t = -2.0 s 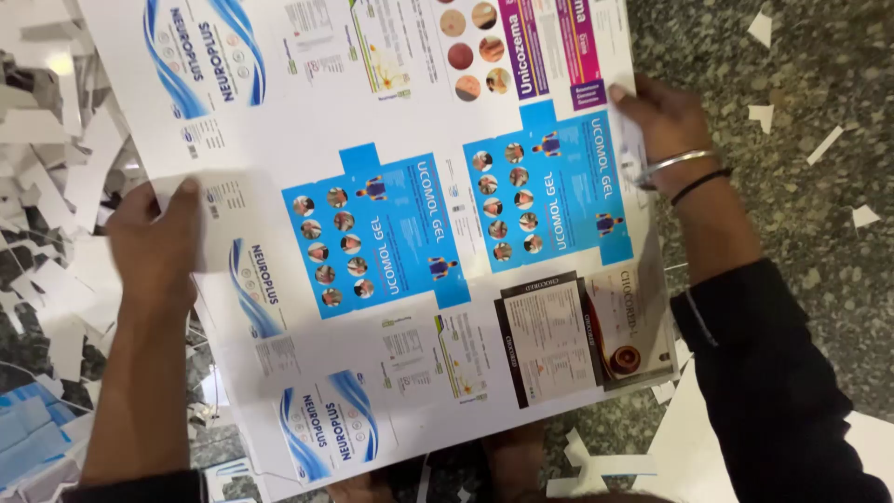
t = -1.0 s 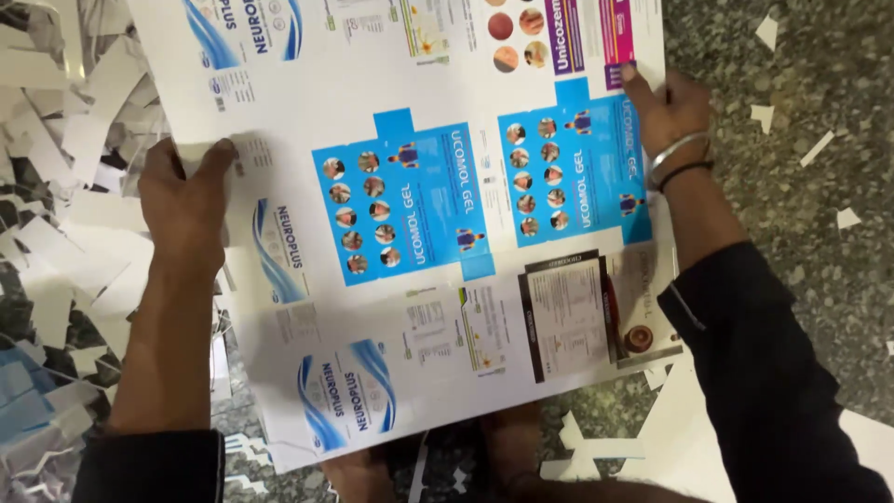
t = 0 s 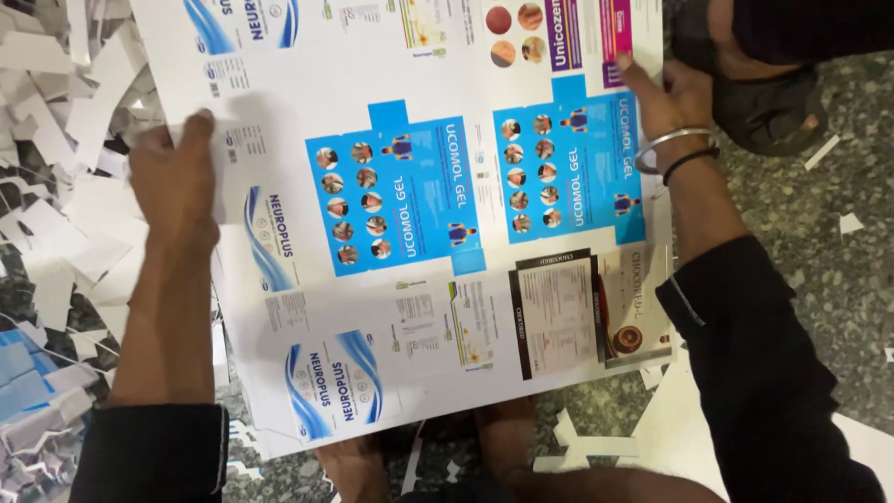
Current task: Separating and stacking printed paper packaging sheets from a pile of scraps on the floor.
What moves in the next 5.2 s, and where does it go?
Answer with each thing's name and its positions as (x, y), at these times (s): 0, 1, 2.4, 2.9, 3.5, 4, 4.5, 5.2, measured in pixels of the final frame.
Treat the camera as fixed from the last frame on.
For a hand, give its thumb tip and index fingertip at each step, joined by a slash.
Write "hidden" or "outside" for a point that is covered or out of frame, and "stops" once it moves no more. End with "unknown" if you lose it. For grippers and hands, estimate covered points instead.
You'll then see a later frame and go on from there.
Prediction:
stack of large printed packaging sheets: (426, 182) (440, 201) (437, 193) (430, 185) (419, 135) (429, 137) (424, 134) (402, 18)
left hand: (209, 120)/(186, 123) (296, 330)/(209, 278) (313, 407)/(268, 363) (316, 416)/(268, 366) (219, 98)/(140, 51) outside outside outside
right hand: (623, 66)/(632, 89) (632, 221)/(647, 171) (622, 333)/(669, 303) (621, 343)/(665, 313) (599, 74)/(643, 15) outside outside outside

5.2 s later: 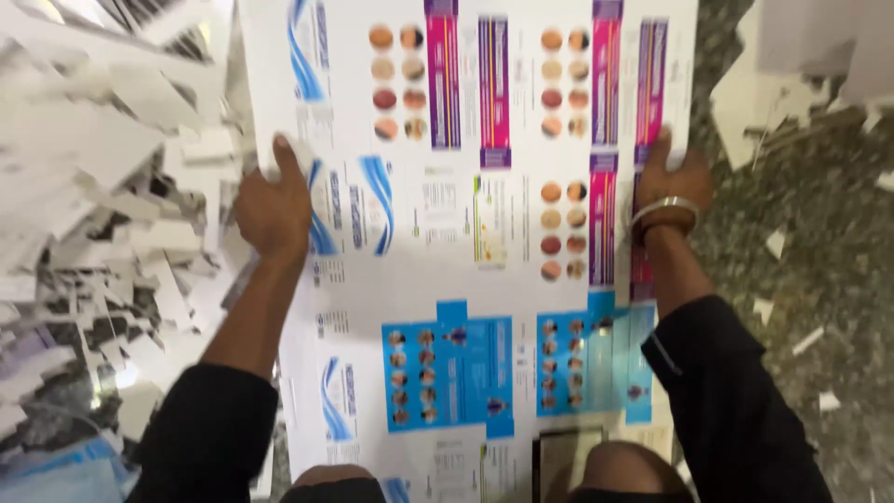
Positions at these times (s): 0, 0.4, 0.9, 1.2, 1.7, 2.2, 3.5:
stack of large printed packaging sheets: (472, 231) (481, 297) (477, 313) (485, 322) (475, 319) (475, 338) (488, 387)
left hand: (284, 142)/(276, 165) (302, 164)/(310, 188) (281, 160)/(290, 166) (301, 170)/(300, 171) (281, 161)/(287, 167) (314, 467)/(309, 474) outside
right hand: (662, 129)/(670, 158) (683, 146)/(702, 165) (659, 179)/(668, 176) (652, 198)/(658, 194) (643, 197)/(659, 189) (661, 432)/(666, 407) outside/(675, 466)

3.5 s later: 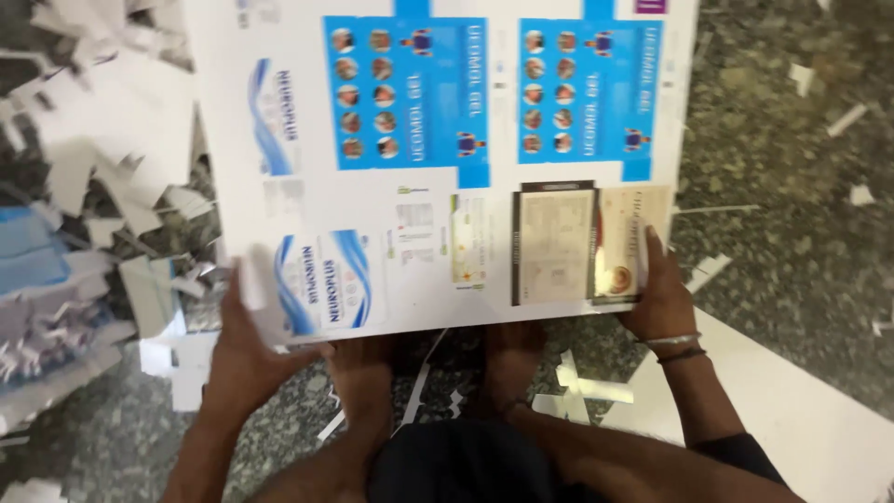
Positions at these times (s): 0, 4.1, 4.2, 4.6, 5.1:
stack of large printed packaging sheets: (447, 147) (443, 50) (451, 41) outside outside
left hand: (323, 348)/(230, 265) (268, 172)/(225, 141) outside outside outside

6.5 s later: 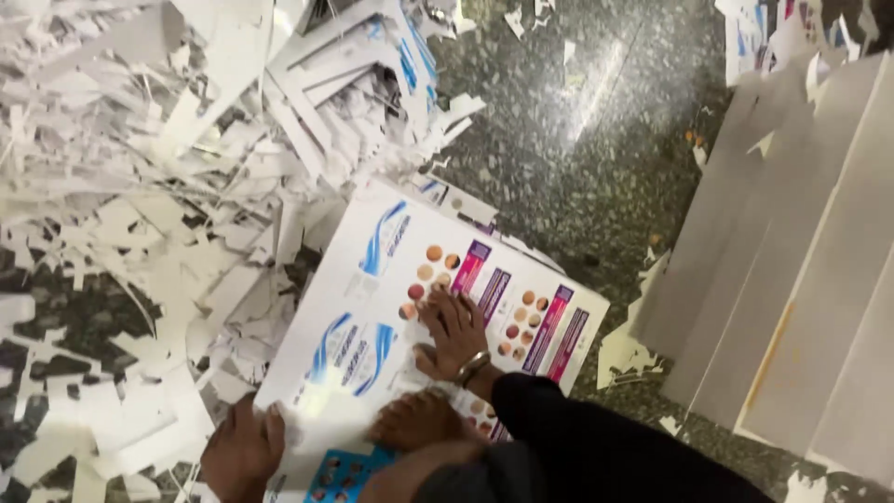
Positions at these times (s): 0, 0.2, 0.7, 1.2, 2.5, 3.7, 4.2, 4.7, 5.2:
stack of large printed packaging sheets: (412, 370) (412, 370) (412, 370) (388, 415) (382, 448) (370, 494) outside outside outside
left hand: (272, 406)/(252, 391) (273, 405)/(252, 394) (227, 450)/(239, 461) (232, 429)/(235, 431) (229, 430)/(248, 438) (248, 442)/(269, 446) (229, 413)/(242, 415) (357, 421)/(297, 398) (367, 438)/(305, 426)
right hand: (418, 348)/(425, 304) (417, 350)/(422, 306) (328, 398)/(301, 373) (324, 429)/(276, 387) (337, 426)/(299, 387) (329, 414)/(279, 375) (348, 425)/(306, 402) (340, 412)/(289, 390) (386, 387)/(334, 371)

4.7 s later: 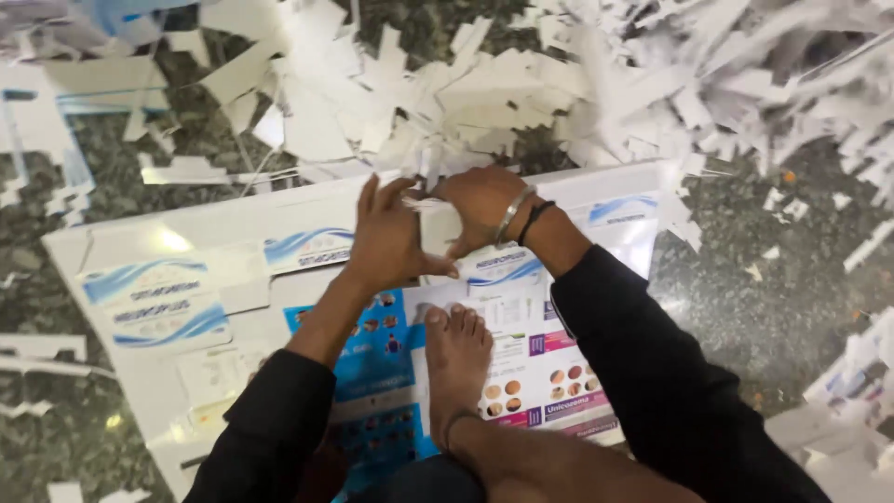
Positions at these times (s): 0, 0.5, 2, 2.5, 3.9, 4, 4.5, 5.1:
bundle of white and blue Neuroplus carton cut-outs: (552, 224) (564, 244) (566, 245) (566, 219) (852, 142) outside outside (858, 134)
left hand: (456, 282)/(436, 215) (460, 299)/(442, 235) (549, 266)/(522, 215) (554, 243)/(505, 192) (796, 184)/(754, 20) outside unknown
right hand: (456, 260)/(437, 203) (509, 285)/(495, 229) (670, 247)/(686, 235) (653, 213)/(681, 199) (612, 289)/(639, 255) (504, 343)/(520, 308) (450, 392)/(448, 374) (445, 334)/(450, 318)

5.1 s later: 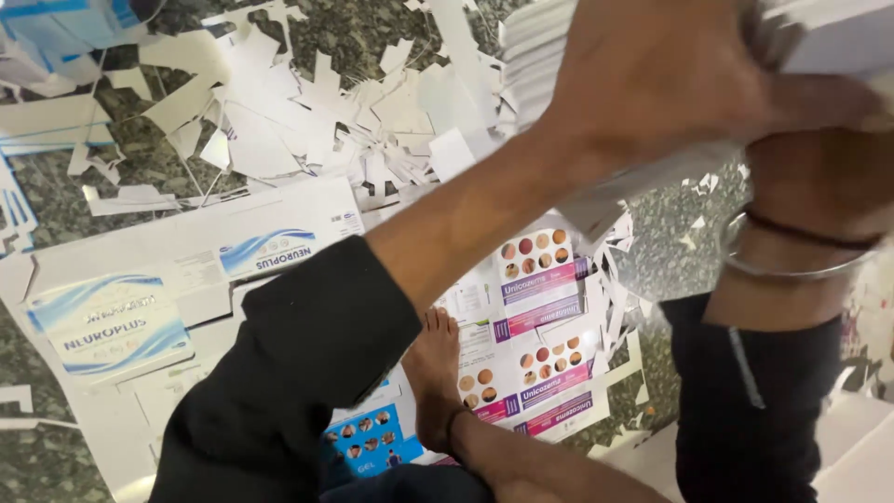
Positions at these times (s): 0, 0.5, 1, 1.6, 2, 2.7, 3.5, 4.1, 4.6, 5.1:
bundle of white and blue Neuroplus carton cut-outs: (698, 84) (667, 269) (531, 293) (533, 297) (531, 294) (527, 270) (524, 269) (578, 270) (547, 260) (552, 245)
left hand: (846, 104)/(795, 11) (626, 311)/(658, 218) (531, 285)/(544, 274) (537, 273)/(571, 247) (540, 279)/(571, 251) (540, 286)/(546, 276) (540, 289)/(543, 280) (526, 330)/(532, 305) (503, 286)/(504, 256) (501, 247)/(507, 226)
right hand: (412, 333)/(416, 318) (411, 338)/(410, 326) (416, 336)/(412, 307) (402, 346)/(408, 316) (586, 360)/(580, 334) (541, 334)/(610, 301) (516, 324)/(572, 311) (587, 368)/(660, 348) (546, 352)/(616, 332) (550, 346)/(621, 325)

